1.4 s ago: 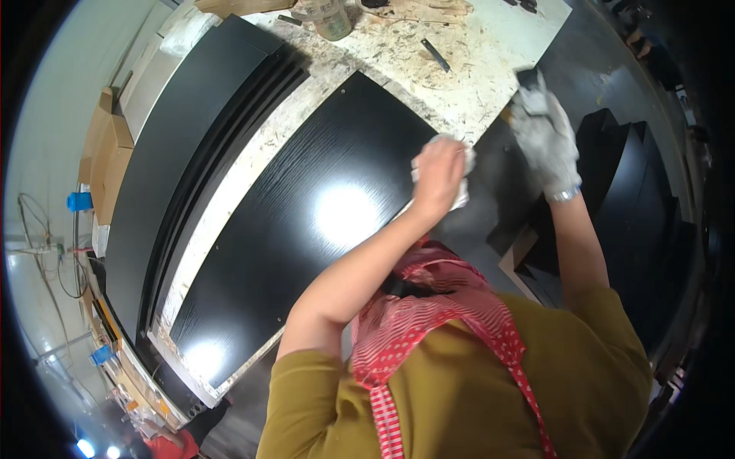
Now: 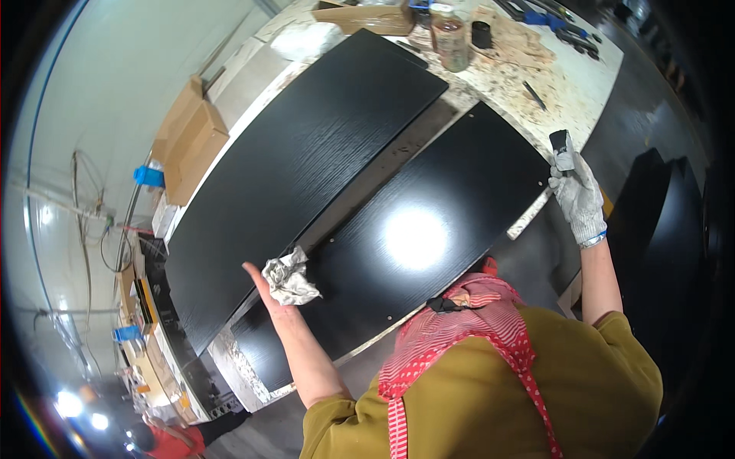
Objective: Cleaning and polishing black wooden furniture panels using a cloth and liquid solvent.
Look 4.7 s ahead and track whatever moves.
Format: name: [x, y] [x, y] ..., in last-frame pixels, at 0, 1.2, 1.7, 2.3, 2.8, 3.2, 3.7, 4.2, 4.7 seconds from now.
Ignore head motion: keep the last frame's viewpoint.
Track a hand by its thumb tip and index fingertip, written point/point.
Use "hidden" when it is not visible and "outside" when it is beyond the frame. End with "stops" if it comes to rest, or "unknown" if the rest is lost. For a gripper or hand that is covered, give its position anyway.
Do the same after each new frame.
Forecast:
crumpled white cloth: [291, 278] [420, 363] [443, 193] [437, 194] [434, 190] [434, 187] [439, 182] [316, 279] [260, 333]
small black sanding pad: [560, 145] [526, 123] [544, 111] [502, 105] [571, 179] [582, 181] [578, 187] [562, 210] [509, 249]
long black wooden panel: [301, 166] [390, 268] [426, 232] [433, 220] stops
left hand: [250, 258]/[273, 244] [390, 328]/[422, 326] [458, 205]/[443, 185] [451, 211]/[439, 189] [448, 205]/[436, 185] [446, 202]/[435, 184] [444, 196]/[444, 169] [319, 257]/[312, 251] [274, 324]/[259, 306]
right hand: [578, 158]/[563, 150] [548, 127]/[526, 120] [559, 118]/[545, 112] [510, 114]/[497, 99] [583, 189]/[571, 168] [581, 201]/[586, 177] [572, 201]/[581, 184] [554, 227]/[564, 208] [508, 268]/[515, 247]

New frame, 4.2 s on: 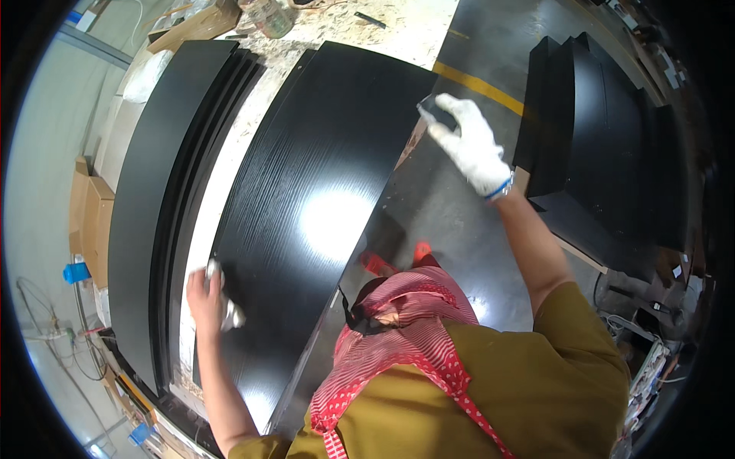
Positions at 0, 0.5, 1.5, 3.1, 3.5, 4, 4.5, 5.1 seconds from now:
crumpled white cloth: [224, 301] [218, 377] [222, 360] hidden [250, 352] [251, 358] [256, 350] [256, 356]
small black sanding pad: [434, 111] [383, 178] [300, 371] [233, 417] [209, 392] [194, 379] [188, 371] [190, 369]
left hand: [215, 277]/[209, 275] [224, 361]/[205, 351] [229, 342]/[212, 328] [250, 350]/[244, 344] [255, 343]/[240, 335] [257, 351]/[250, 346] [266, 344]/[252, 330] [258, 343]/[244, 332]
right hand: [432, 133]/[437, 109] [393, 199]/[388, 173] [311, 380]/[299, 366] [244, 420]/[243, 424] [208, 396]/[209, 390] [192, 377]/[185, 372] [194, 372]/[186, 369] [194, 374]/[188, 366]

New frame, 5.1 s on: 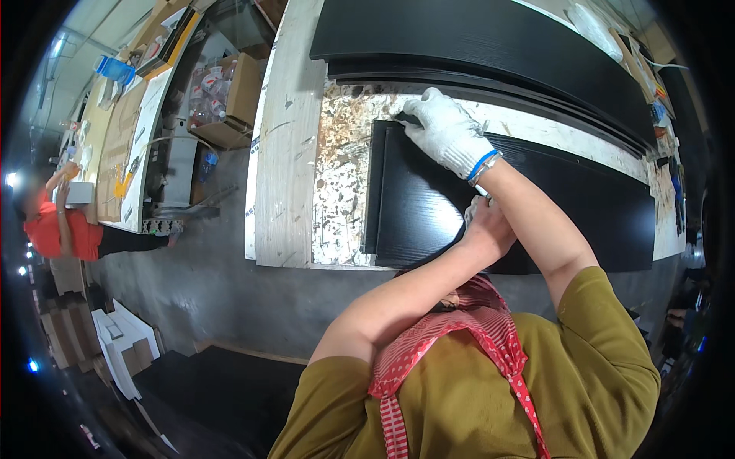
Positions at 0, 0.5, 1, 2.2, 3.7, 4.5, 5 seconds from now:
crumpled white cloth: [472, 213] [467, 210] [487, 213] hidden [362, 143] [349, 160] [347, 161]
small black sanding pad: [407, 118] [462, 133] [574, 159] [652, 201] [603, 181] stops
left hand: [516, 220]/[522, 202] [508, 231]/[511, 216] [488, 234]/[500, 213] unknown
right hand: [407, 127]/[407, 114] [472, 139]/[474, 127] [576, 167]/[579, 156] [652, 199]/[652, 198] [606, 183]/[604, 172] stops

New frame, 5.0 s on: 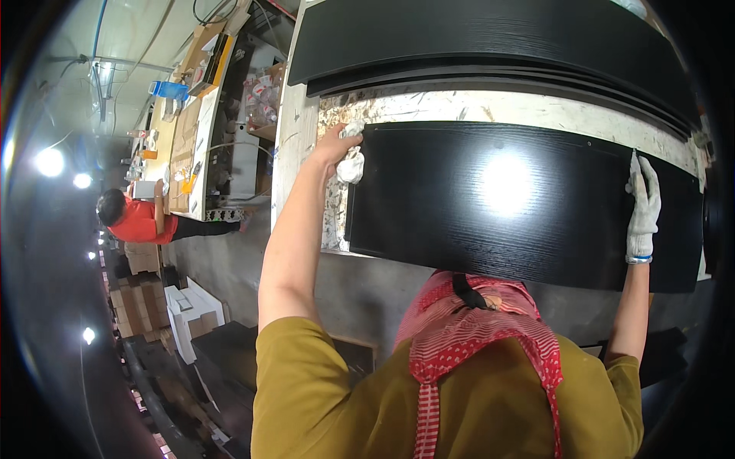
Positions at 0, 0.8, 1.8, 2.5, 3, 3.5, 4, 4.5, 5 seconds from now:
crumpled white cloth: [350, 158] [440, 177] [416, 197] [362, 155] [362, 205] [321, 202] [548, 205] [684, 189] [666, 209]
small black sanding pad: [634, 169] [584, 142] [398, 105] [501, 133] [501, 128] [558, 138] hidden hidden hidden
left hand: [362, 138]/[348, 124] [443, 173]/[432, 161] [408, 173]/[411, 159] [359, 129]/[356, 129] [347, 189]/[342, 180] [292, 190]/[315, 165] [539, 155]/[553, 171] [674, 147]/[693, 160] [671, 203]/[660, 179]
right hand: [640, 172]/[641, 157] [588, 149]/[588, 130] [426, 115]/[422, 93] [516, 149]/[519, 130] [517, 141]/[520, 123] [567, 148]/[556, 131] unknown

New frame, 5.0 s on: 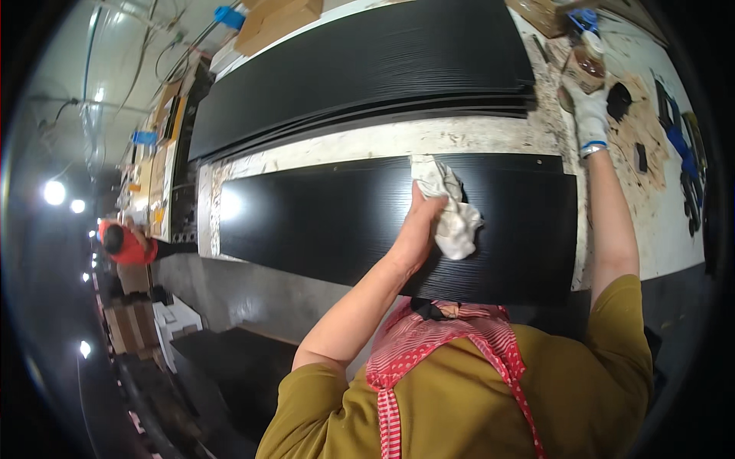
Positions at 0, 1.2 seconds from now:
crumpled white cloth: [448, 209] [472, 170]
labeled plastic solvent bottle: [583, 69] [538, 190]
left hand: [445, 201]/[441, 177] [443, 155]/[469, 151]
right hand: [561, 79]/[592, 75] [562, 215]/[554, 159]

